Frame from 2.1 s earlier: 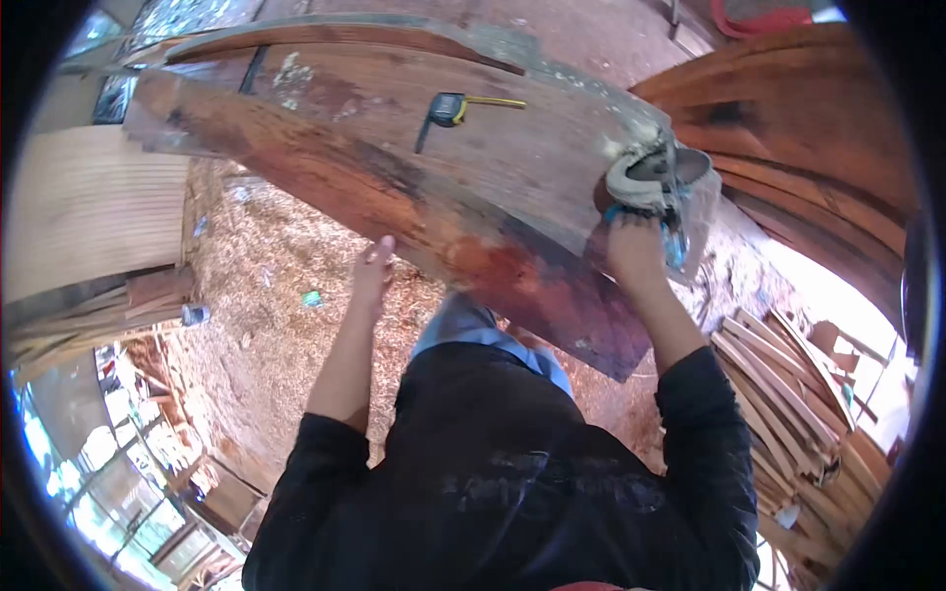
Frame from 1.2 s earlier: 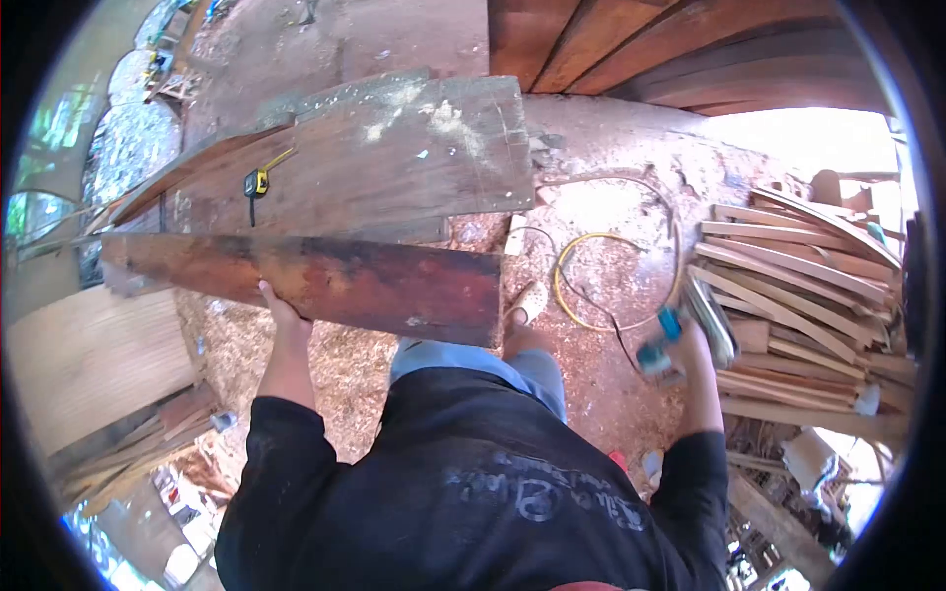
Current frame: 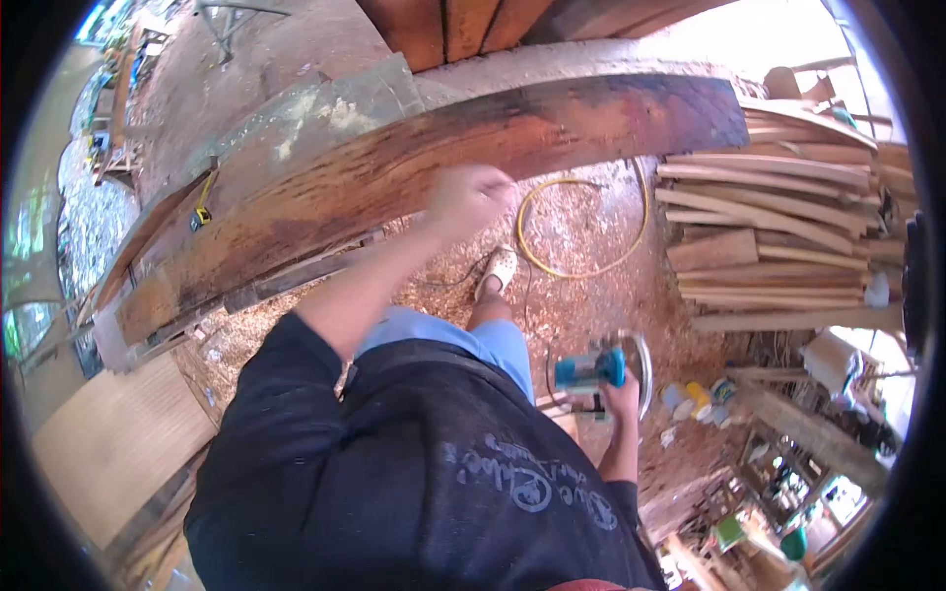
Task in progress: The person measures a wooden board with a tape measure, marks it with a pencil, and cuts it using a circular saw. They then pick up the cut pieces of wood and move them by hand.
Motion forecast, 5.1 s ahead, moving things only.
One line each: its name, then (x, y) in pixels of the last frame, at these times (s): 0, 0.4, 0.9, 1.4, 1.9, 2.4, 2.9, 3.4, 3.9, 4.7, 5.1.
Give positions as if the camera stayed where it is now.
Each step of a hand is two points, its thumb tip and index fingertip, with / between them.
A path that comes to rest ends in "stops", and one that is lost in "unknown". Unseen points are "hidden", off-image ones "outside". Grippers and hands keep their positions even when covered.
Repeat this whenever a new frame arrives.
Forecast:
teal circular saw: (603, 372) (508, 340) (437, 276) (410, 261) (429, 271) (584, 387) (606, 350) (485, 280) (436, 251) (447, 246) (438, 238)
long reddish-brown wooden board: (414, 165) (414, 165) (414, 165) (414, 165) (414, 165) (444, 147) (453, 168) (362, 183) stops
left hand: (512, 200)/(508, 187) (286, 267)/(280, 188) (267, 274)/(275, 195) (264, 274)/(274, 194) (300, 241)/(295, 182) (537, 103)/(510, 104) (560, 98)/(525, 109) (327, 152)/(323, 143) (304, 170)/(299, 157) stops
right hand: (601, 383)/(608, 367) (505, 380)/(520, 360) (439, 331)/(448, 297) (409, 307)/(425, 279) (423, 318)/(435, 297) (576, 400)/(586, 385) (605, 367)/(613, 349) (487, 330)/(502, 304) (445, 294)/(457, 275) (458, 294)/(463, 279) (449, 285)/(454, 266)

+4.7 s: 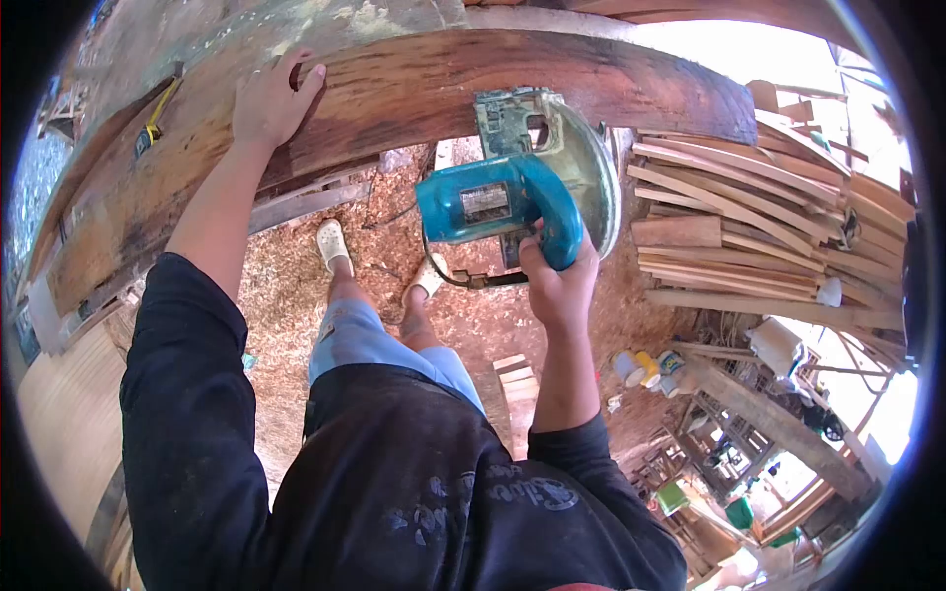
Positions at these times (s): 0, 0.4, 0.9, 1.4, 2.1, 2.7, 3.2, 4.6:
teal circular saw: (520, 185) (517, 174) (511, 160) (509, 152) (504, 128) (504, 135) (499, 125) hidden
right hand: (529, 243)/(535, 226) (528, 231)/(533, 209) (524, 220)/(536, 203) (521, 212)/(530, 195) (523, 183)/(536, 161) (516, 195)/(526, 177) (512, 188)/(522, 167) unknown

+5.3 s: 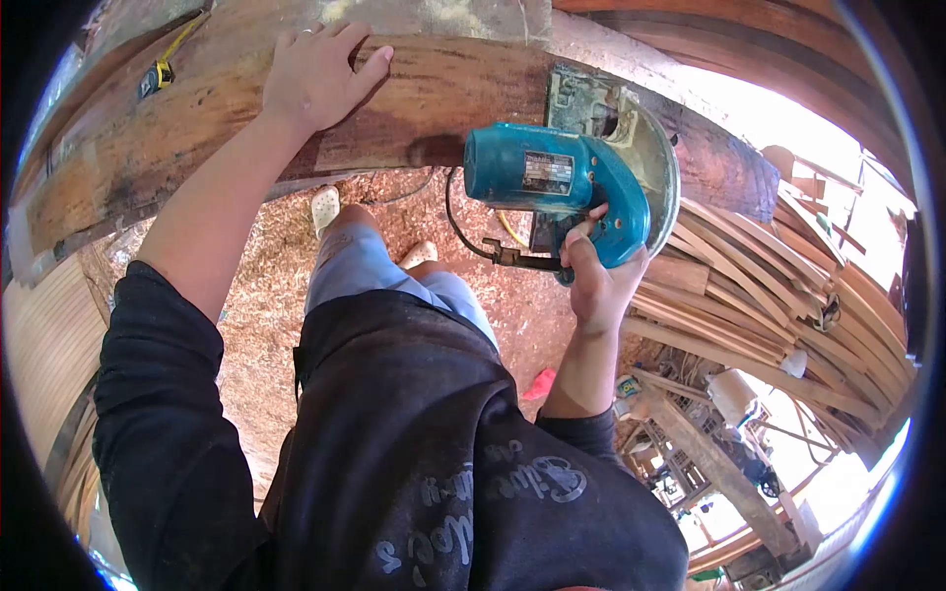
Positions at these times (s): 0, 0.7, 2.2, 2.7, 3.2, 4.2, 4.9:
teal circular saw: (576, 165) (584, 149) (603, 135) (604, 129) (608, 128) (588, 118) (590, 106)
right hand: (572, 230)/(594, 210) (579, 216)/(593, 196) (585, 205)/(591, 190) (584, 199)/(590, 183) (591, 192)/(599, 183) (582, 188)/(593, 168) (587, 171)/(595, 153)

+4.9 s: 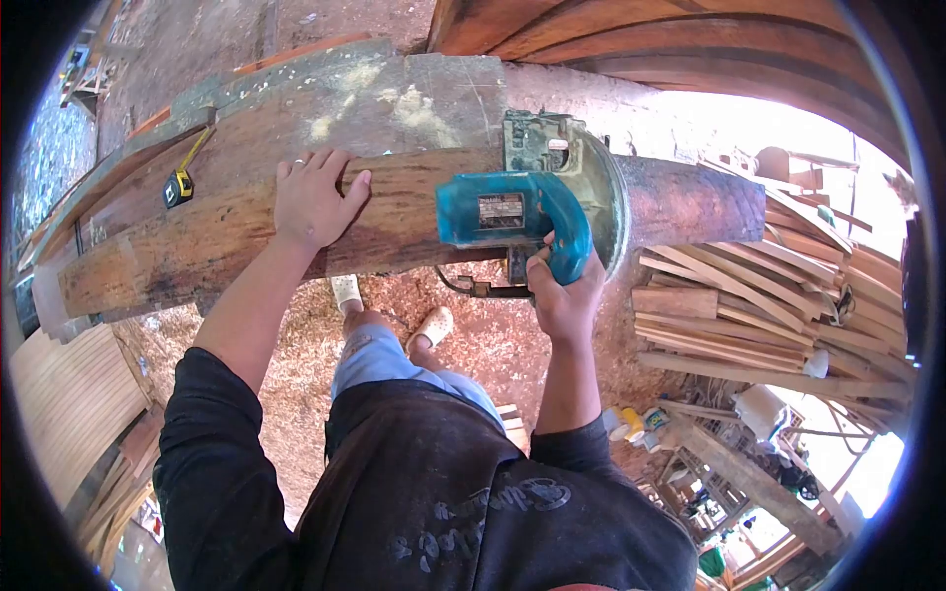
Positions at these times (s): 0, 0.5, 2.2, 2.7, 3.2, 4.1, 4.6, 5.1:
teal circular saw: (535, 199) (536, 196) (535, 128) (487, 150) (473, 125) (667, 279) (534, 157) (364, 92)
long reddish-brown wooden board: (372, 214) (372, 214) (372, 214) (372, 214) (372, 214) (308, 209) (268, 205) (277, 185)
left hand: (362, 177)/(347, 158) (363, 177)/(346, 159) (366, 174)/(346, 153) (367, 173)/(347, 152) (362, 166)/(345, 149) (362, 178)/(342, 156) (295, 228)/(272, 205) (268, 279)/(239, 259)
right hand: (537, 260)/(544, 240) (536, 254)/(544, 236) (543, 156)/(564, 125) (550, 169)/(573, 121) (542, 155)/(578, 136) (666, 316)/(674, 294) (536, 238)/(514, 170) (370, 167)/(361, 162)

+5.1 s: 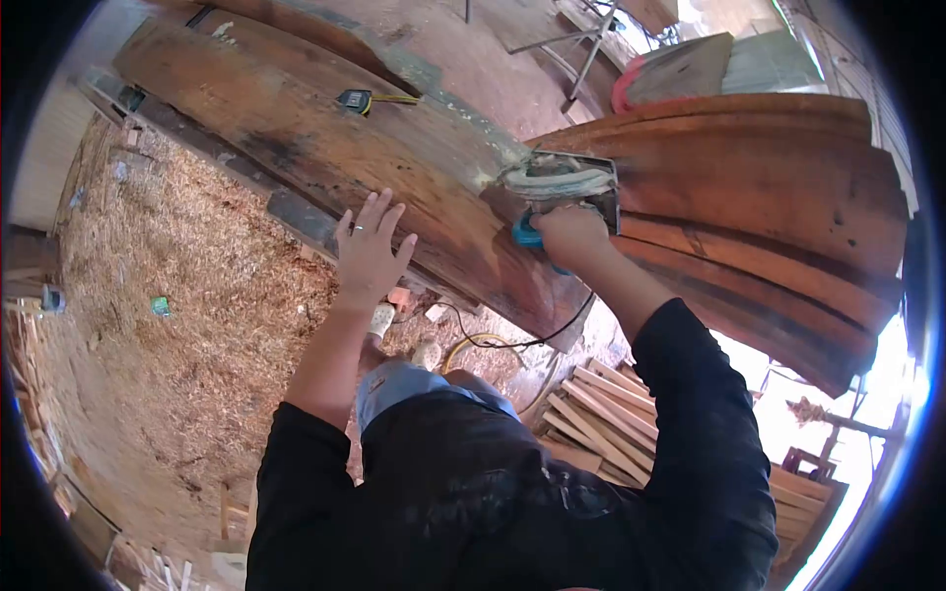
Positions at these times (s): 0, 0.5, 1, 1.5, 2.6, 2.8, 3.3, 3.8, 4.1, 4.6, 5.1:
teal circular saw: (562, 198) (535, 196) (541, 211) stops
short reddish-brown cut wood piece: hidden hidden hidden (511, 309) (522, 294) (542, 297) (577, 337) (548, 454) (507, 537) (393, 560) (373, 573)
left hand: (409, 239)/(398, 206) (410, 240)/(400, 206) (413, 238)/(403, 208) (571, 368)/(582, 358) (582, 334)/(583, 322) (581, 334)/(581, 322) (580, 336)/(578, 328) (581, 390)/(587, 375) (532, 520)/(526, 501) (417, 545)/(424, 533) (391, 565)/(396, 557)
right hand: (556, 238)/(544, 231) (520, 247)/(523, 248) (588, 367)/(590, 354) (500, 345)/(494, 346) (527, 305)/(513, 291) (538, 312)/(533, 299) (574, 353)/(570, 340) (544, 475)/(536, 460) (492, 543)/(489, 529) (382, 551)/(380, 537) (364, 571)/(363, 558)

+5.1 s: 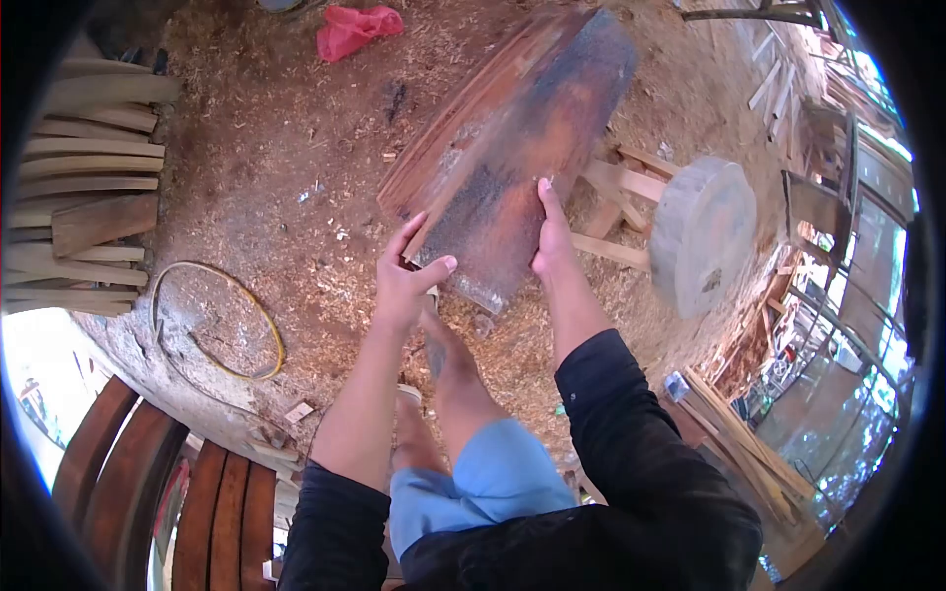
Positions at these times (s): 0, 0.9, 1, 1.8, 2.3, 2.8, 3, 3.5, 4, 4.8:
long reddish-brown wooden board: (294, 572) (294, 572) (294, 572) (294, 572) (294, 572) (294, 572) (294, 572) (294, 572) (407, 577) (394, 589)
short reddish-brown cut wood piece: (525, 165) (495, 144) (494, 147) (486, 167) stops
left hand: (453, 263)/(426, 216) (432, 264)/(386, 251) (438, 258)/(403, 242) (443, 435)/(438, 429) (416, 489)/(423, 477) (437, 545)/(439, 539) (468, 521)/(470, 513) (447, 564)/(445, 560) (456, 587)/(453, 574) outside
right hand: (544, 181)/(516, 184) (498, 206)/(521, 207) (481, 199)/(510, 197) (408, 346)/(418, 332) (384, 444)/(391, 432) (313, 470)/(312, 458) (283, 493)/(282, 482) (351, 564)/(344, 556) outside outside

